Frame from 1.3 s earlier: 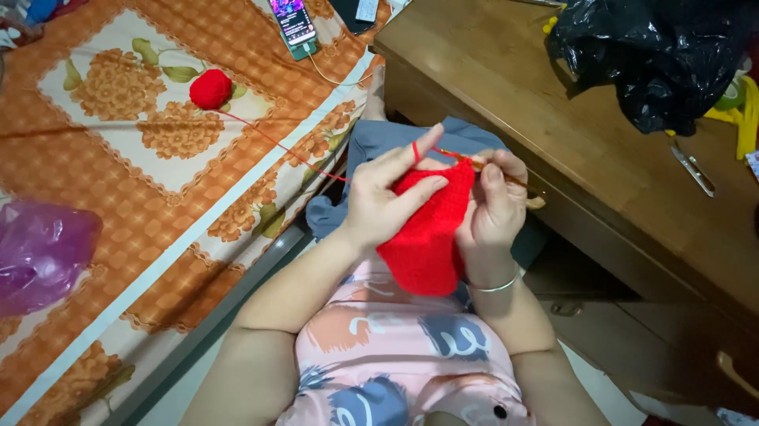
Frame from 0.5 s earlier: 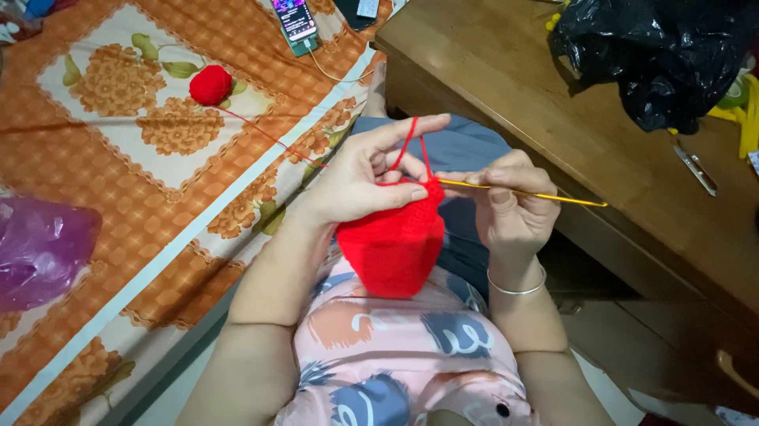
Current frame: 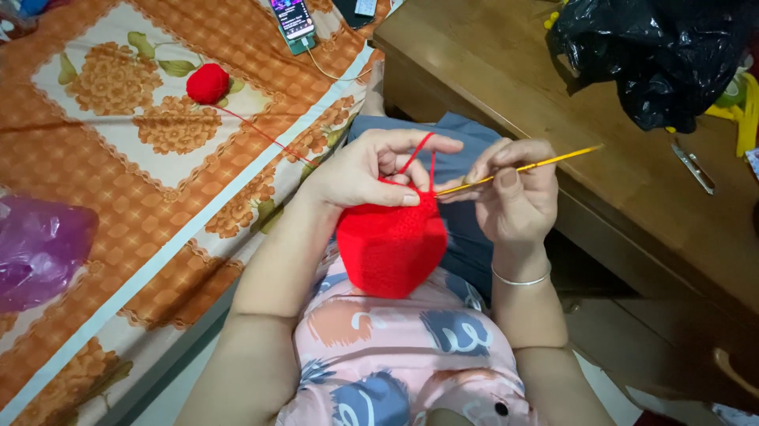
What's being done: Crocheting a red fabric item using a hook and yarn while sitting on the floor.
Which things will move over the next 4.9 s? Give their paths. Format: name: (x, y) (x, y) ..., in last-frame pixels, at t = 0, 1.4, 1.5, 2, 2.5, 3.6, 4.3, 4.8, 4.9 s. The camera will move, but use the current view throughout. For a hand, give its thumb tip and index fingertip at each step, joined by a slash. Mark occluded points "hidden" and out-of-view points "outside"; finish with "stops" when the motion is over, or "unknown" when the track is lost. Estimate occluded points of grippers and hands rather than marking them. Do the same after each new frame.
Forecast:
red crocheted fabric: (391, 243) (404, 237) (403, 237) (400, 237) (402, 233) (407, 237) (435, 223) (419, 229) (411, 228)
gold crochet hook: (515, 170) (509, 175) (513, 177) (530, 184) (520, 215) (525, 192) (498, 159) (501, 191) (509, 192)
left hand: (420, 203)/(453, 140) (437, 195)/(448, 111) (437, 195)/(448, 112) (433, 196)/(447, 116) (432, 186)/(445, 120) (434, 180)/(444, 98) (448, 176)/(448, 148) (449, 185)/(443, 112) (443, 182)/(439, 106)
right hand: (506, 167)/(504, 159) (501, 171)/(500, 161) (503, 174)/(504, 159) (516, 176)/(516, 164) (478, 186)/(477, 189) (530, 183)/(521, 177) (507, 162)/(512, 143) (471, 182)/(475, 184) (481, 179)/(481, 179)

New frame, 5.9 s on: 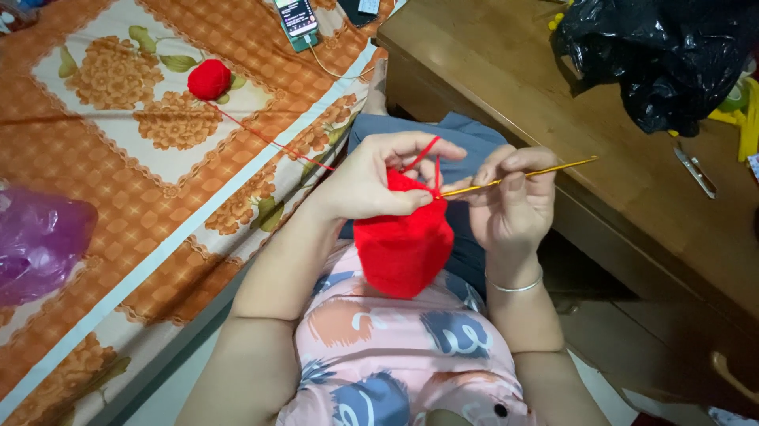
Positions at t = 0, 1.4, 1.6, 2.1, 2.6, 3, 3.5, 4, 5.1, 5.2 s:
red crocheted fabric: (402, 239) (410, 235) (408, 232) (426, 231) (411, 229) (408, 230) (424, 224) (430, 226) (390, 236) (390, 237)
gold crochet hook: (516, 178) (534, 182) (536, 189) (500, 229) (520, 216) (524, 190) (511, 188) (493, 159) (520, 194) (521, 198)
left hand: (431, 200)/(459, 148) (436, 187)/(454, 129) (432, 185)/(451, 127) (443, 181)/(437, 113) (432, 178)/(441, 125) (436, 175)/(449, 130) (448, 175)/(456, 136) (446, 178)/(442, 136) (417, 195)/(441, 142) (416, 200)/(441, 146)
right hand: (519, 172)/(514, 164) (533, 173)/(529, 162) (530, 175)/(520, 175) (476, 202)/(468, 197) (512, 211)/(502, 200) (536, 185)/(522, 175) (476, 172)/(484, 171) (494, 160)/(500, 145) (497, 183)/(487, 177) (492, 186)/(485, 184)

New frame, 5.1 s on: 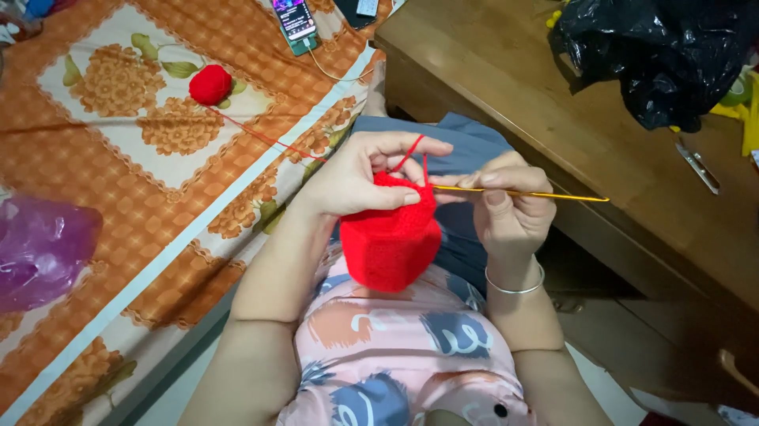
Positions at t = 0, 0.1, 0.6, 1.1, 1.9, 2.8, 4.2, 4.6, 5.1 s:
red crocheted fabric: (390, 237) (390, 237) (392, 236) (406, 221) (407, 237) (409, 232) (425, 230) (421, 230) (405, 234)
gold crochet hook: (519, 193) (520, 197) (510, 169) (489, 171) (496, 175) (518, 197) (497, 184) (488, 173) (502, 192)
left hand: (416, 195)/(440, 142) (415, 200)/(440, 146) (422, 207)/(453, 163) (453, 187)/(461, 141) (424, 200)/(436, 148) (422, 189)/(436, 143) (433, 178)/(442, 158) (440, 190)/(432, 140) (430, 191)/(431, 127)
right hand: (495, 182)/(486, 177) (491, 185)/(484, 184) (503, 161)/(498, 160) (480, 172)/(478, 161) (483, 172)/(482, 163) (491, 174)/(486, 179) (483, 175)/(484, 168) (481, 173)/(487, 162) (477, 187)/(473, 183)

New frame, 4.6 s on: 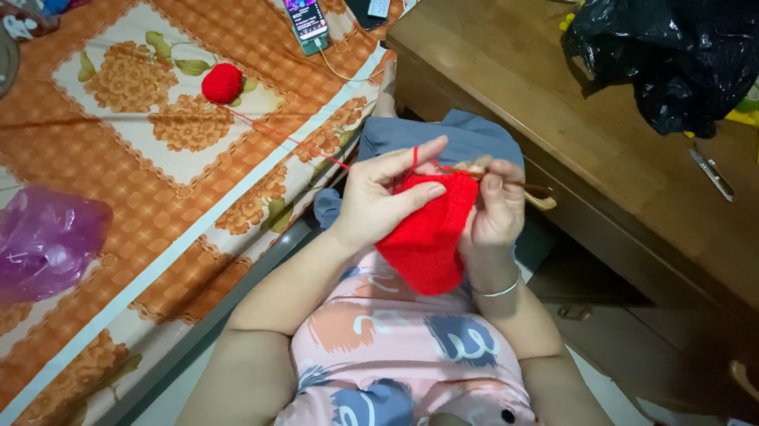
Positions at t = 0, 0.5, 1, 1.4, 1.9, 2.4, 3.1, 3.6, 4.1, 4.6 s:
red crocheted fabric: (428, 234) (412, 238) (401, 239) (402, 240) (402, 235) (422, 239) (421, 249) (410, 236) stops
gold crochet hook: (496, 179) (510, 198) (522, 203) (523, 219) (530, 185) (490, 184) (492, 184) (494, 169) (495, 189) (508, 179)
left hand: (447, 194)/(440, 145) (437, 196)/(440, 133) (421, 203)/(447, 151) (418, 209)/(453, 166) (424, 208)/(456, 176) (445, 193)/(459, 150) (339, 215)/(353, 219) (423, 204)/(405, 102) (427, 201)/(428, 112) (424, 194)/(417, 106)
right hand: (489, 179)/(495, 167) (485, 192)/(481, 189) (498, 190)/(484, 192) (476, 205)/(471, 208) (517, 181)/(504, 184) (476, 180)/(473, 178) (488, 184)/(487, 179) (485, 167)/(482, 165) (464, 197)/(470, 187) (489, 176)/(494, 171)

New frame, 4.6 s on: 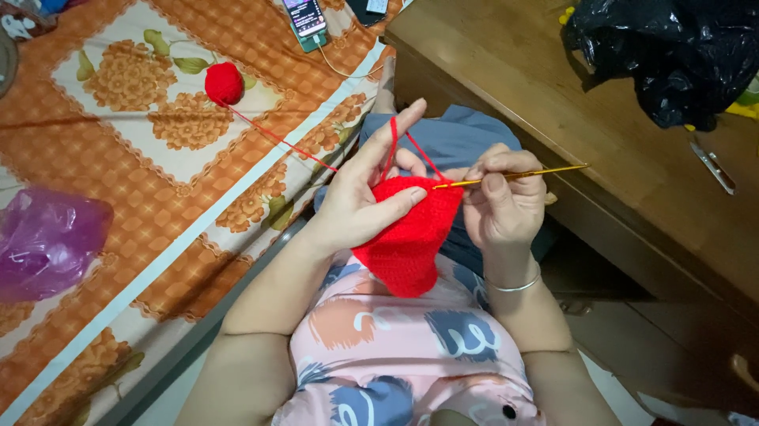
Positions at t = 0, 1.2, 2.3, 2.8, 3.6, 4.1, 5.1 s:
red crocheted fabric: (408, 238) (413, 237) (421, 233) (437, 220) (429, 226) (409, 233) (410, 230)
gold crochet hook: (510, 176) (510, 219) (515, 188) (493, 161) (502, 176) (521, 188) (511, 171)
left hand: (425, 191)/(418, 102) (429, 184)/(417, 107) (437, 176)/(421, 98) (446, 174)/(447, 148) (424, 153)/(424, 119) (441, 188)/(433, 110) (446, 189)/(456, 123)
right hand: (490, 173)/(495, 168) (463, 201)/(461, 196) (496, 185)/(495, 180) (497, 158)/(497, 143) (487, 174)/(492, 164) (492, 181)/(483, 172) (498, 171)/(493, 163)

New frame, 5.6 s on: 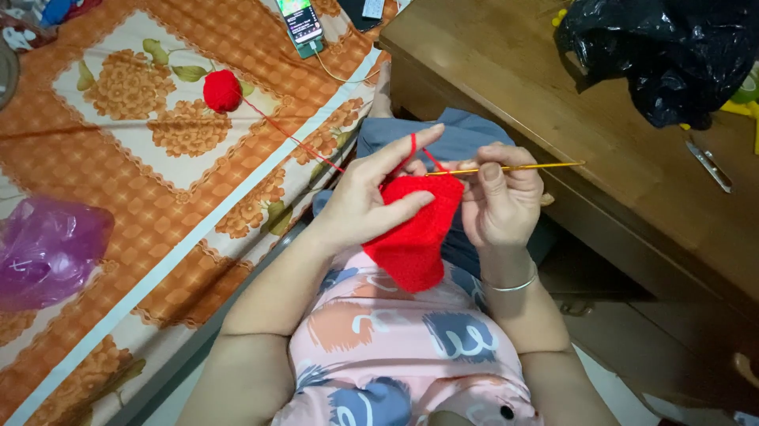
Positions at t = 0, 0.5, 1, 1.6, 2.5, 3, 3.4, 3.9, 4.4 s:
red crocheted fabric: (413, 234) (410, 234) (413, 232) (421, 233) (431, 224) (423, 237) (404, 239) (391, 245) (399, 237)
gold crochet hook: (505, 168) (516, 173) (521, 194) (512, 213) (502, 164) (494, 179) (508, 189) (523, 187) (503, 169)
left hand: (438, 198)/(442, 129) (430, 191)/(436, 134) (424, 183)/(433, 135) (431, 183)/(434, 134) (436, 185)/(436, 157) (446, 212)/(414, 109) (426, 198)/(420, 107) (418, 207)/(437, 122) (435, 194)/(443, 115)
right hand: (491, 163)/(487, 152) (500, 168)/(494, 155) (483, 172)/(477, 172) (486, 196)/(478, 194) (491, 161)/(492, 151) (486, 177)/(490, 171) (487, 184)/(481, 181) (509, 181)/(495, 176) (504, 165)/(493, 161)

